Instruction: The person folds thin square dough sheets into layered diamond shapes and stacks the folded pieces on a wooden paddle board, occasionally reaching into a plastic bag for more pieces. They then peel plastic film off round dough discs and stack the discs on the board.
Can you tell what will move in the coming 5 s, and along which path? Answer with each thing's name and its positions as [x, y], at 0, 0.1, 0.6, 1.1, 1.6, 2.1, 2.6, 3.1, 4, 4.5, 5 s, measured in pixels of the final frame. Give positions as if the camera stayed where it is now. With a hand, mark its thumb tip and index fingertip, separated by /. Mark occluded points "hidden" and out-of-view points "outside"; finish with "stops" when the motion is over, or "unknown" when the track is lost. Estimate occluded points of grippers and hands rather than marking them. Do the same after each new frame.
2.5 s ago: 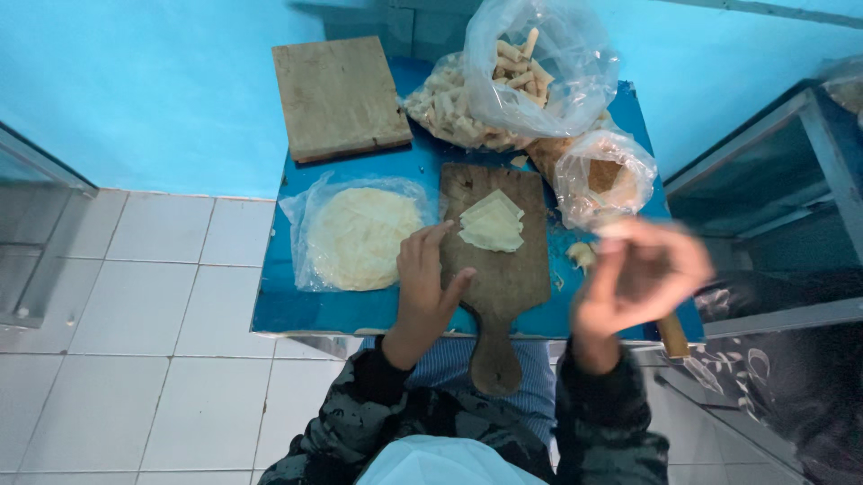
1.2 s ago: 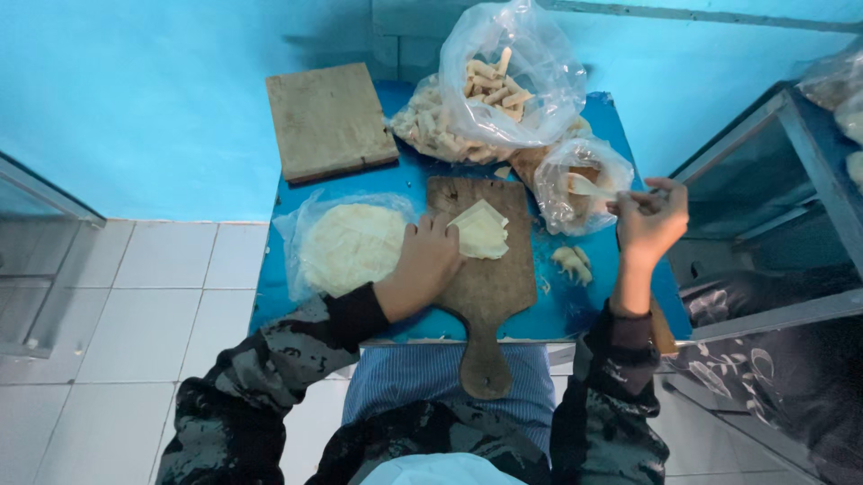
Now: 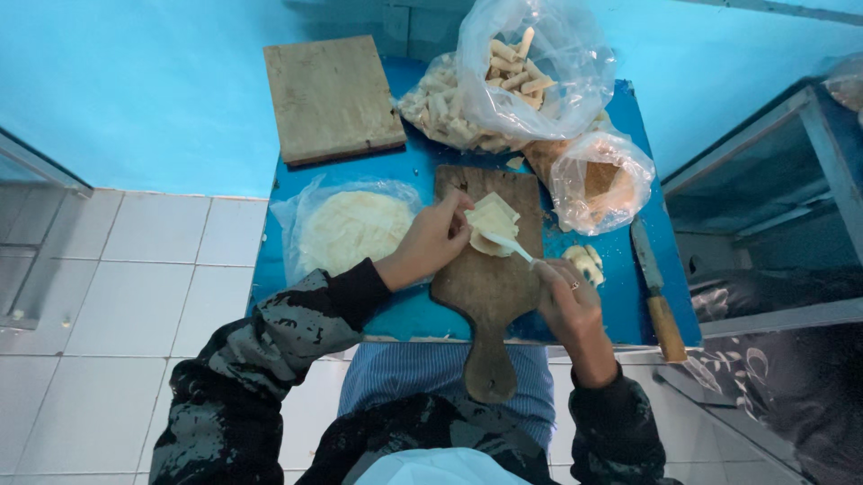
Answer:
white plastic spoon: [512, 247] [514, 244] [573, 209] [620, 181] [560, 222] [509, 238] [625, 196] hidden hidden hidden hidden
thin square dough sheet: [492, 232] [492, 232] [494, 232] [495, 232] [499, 232] [499, 232] [502, 233] stops
left hand: [468, 227]/[468, 206] [470, 228]/[469, 207] [471, 230]/[473, 210] [475, 241]/[473, 212] [480, 232]/[481, 212] [482, 231]/[482, 213] [486, 234]/[489, 221] [495, 245]/[494, 237] [502, 244]/[500, 239] stops
right hand: [545, 273]/[538, 264] [548, 269]/[544, 261] [608, 181]/[625, 162] [653, 192]/[679, 180] [599, 233]/[623, 218] [538, 273]/[537, 268] [650, 215]/[679, 192] [527, 248]/[538, 207] [530, 235]/[554, 187] [510, 249]/[533, 196] [514, 245]/[524, 204]

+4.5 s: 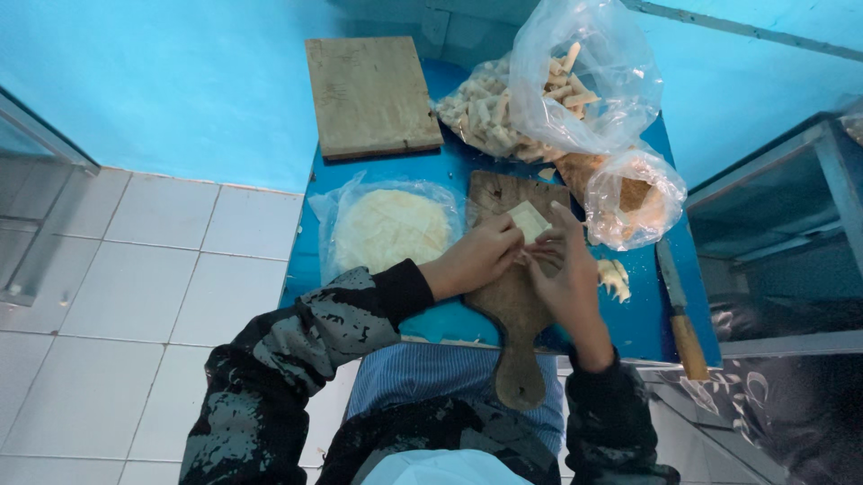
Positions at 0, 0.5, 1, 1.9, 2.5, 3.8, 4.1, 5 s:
thin square dough sheet: [530, 234] [528, 236] [520, 256] [512, 269] [515, 262] [501, 240] [504, 232] hidden
left hand: [519, 256]/[518, 244] [519, 252]/[522, 244] [506, 280]/[504, 278] [501, 276]/[501, 270] [498, 273]/[504, 268] [491, 244]/[492, 235] [492, 246]/[494, 210] [488, 226]/[489, 196]
right hand: [526, 258]/[555, 208] [530, 254]/[545, 214] [523, 280]/[535, 248] [516, 290]/[523, 262] [527, 276]/[523, 252] [510, 261]/[508, 231] [507, 242]/[526, 210] [636, 155]/[693, 102]

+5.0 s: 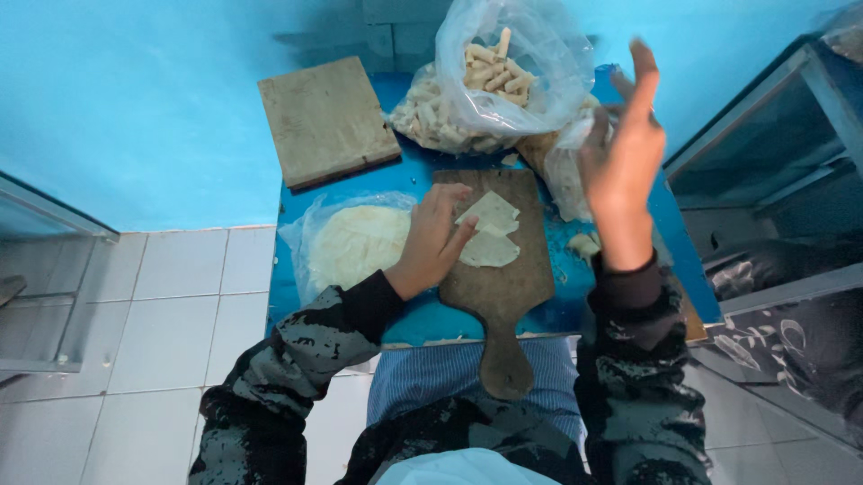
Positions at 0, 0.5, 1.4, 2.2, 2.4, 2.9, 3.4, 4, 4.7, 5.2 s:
white plastic spoon: hidden hidden [622, 165] [509, 254] [509, 259] [599, 167] hidden hidden hidden hidden
left hand: [472, 222]/[467, 192] [481, 232]/[476, 213] [475, 252]/[469, 242] [475, 242]/[468, 220] [477, 242]/[471, 220] [485, 257]/[485, 248] [489, 265]/[490, 256] [495, 268]/[489, 258] [488, 259]/[489, 254] [494, 272]/[490, 263]
right hand: [601, 122]/[642, 58] [595, 170]/[607, 155] [667, 166]/[698, 151] [547, 275]/[551, 266] [544, 283]/[548, 279] [609, 199]/[657, 161] [524, 247]/[540, 206] [506, 268]/[509, 232] [509, 266]/[515, 228] [507, 270]/[509, 238]

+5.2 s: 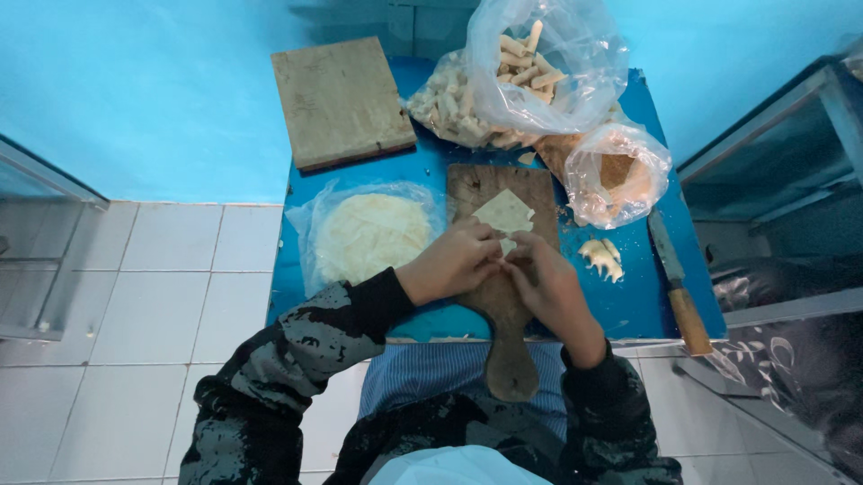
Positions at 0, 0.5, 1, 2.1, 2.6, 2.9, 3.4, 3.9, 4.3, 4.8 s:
thin square dough sheet: [506, 249] [506, 239] [505, 236] [518, 230] [544, 222] [636, 40] [529, 39] stops
left hand: [497, 270]/[493, 261] [495, 250]/[496, 249] [493, 249]/[495, 243] [503, 238]/[504, 195] [507, 231]/[500, 185] [501, 234]/[501, 207] [655, 414]/[645, 396] [582, 450]/[582, 442] [486, 197]/[476, 197] [473, 227]/[463, 207]
right hand: [509, 269]/[515, 237] [518, 256]/[508, 222] [508, 254]/[510, 221] [516, 237]/[549, 189] [542, 235]/[588, 188] [614, 97]/[721, 49] [691, 15]/outside [666, 125]/[673, 84] [604, 171]/[622, 152] [617, 170]/[643, 154]

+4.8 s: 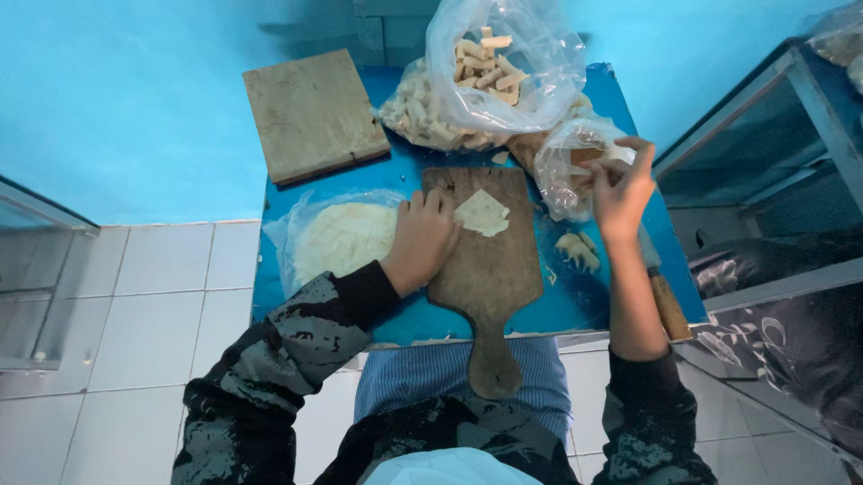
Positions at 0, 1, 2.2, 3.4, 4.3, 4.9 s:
white plastic spoon: [607, 156] [532, 195] [510, 206] hidden hidden hidden
left hand: [459, 228]/[447, 209] [461, 214]/[457, 203] [463, 210]/[460, 199] [472, 230]/[479, 221] stops
right hand: [597, 163]/[620, 145] [577, 186]/[596, 165] [548, 206]/[565, 183] [535, 201]/[548, 185] [493, 218]/[500, 192] [494, 228]/[510, 181]

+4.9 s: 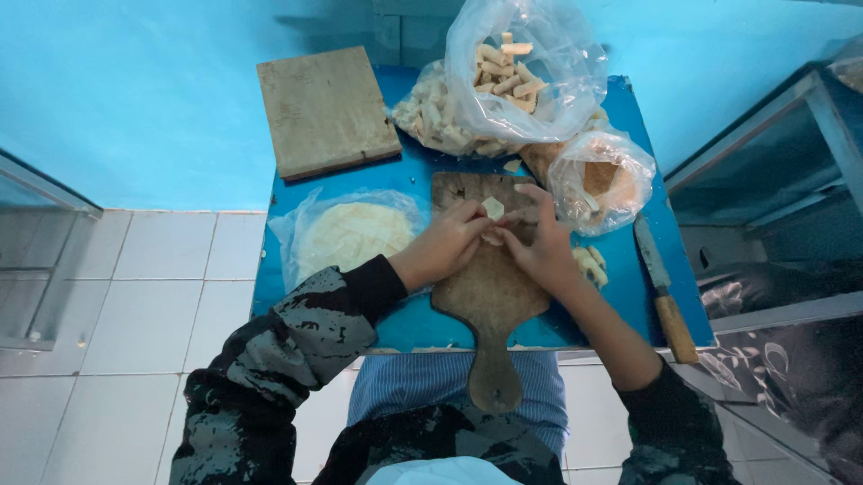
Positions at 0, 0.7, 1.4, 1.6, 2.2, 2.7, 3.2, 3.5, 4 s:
thin square dough sheet: [492, 216] [495, 211] [495, 210] [495, 210] [492, 209] [490, 209] [489, 205] [488, 201] [485, 198]
left hand: [478, 239]/[491, 226] [481, 235]/[492, 224] [483, 215]/[486, 214] [486, 217]/[487, 215] [480, 216]/[485, 212] [479, 211]/[483, 205] [480, 212]/[483, 205] [481, 209]/[481, 203] [481, 190]/[482, 185]
right hand: [499, 235]/[519, 189] [504, 241]/[504, 198] [505, 219]/[503, 185] [508, 224]/[501, 193] [500, 216]/[506, 171] [501, 215]/[500, 189] [495, 213]/[502, 188] [497, 220]/[500, 190] [506, 223]/[496, 185]

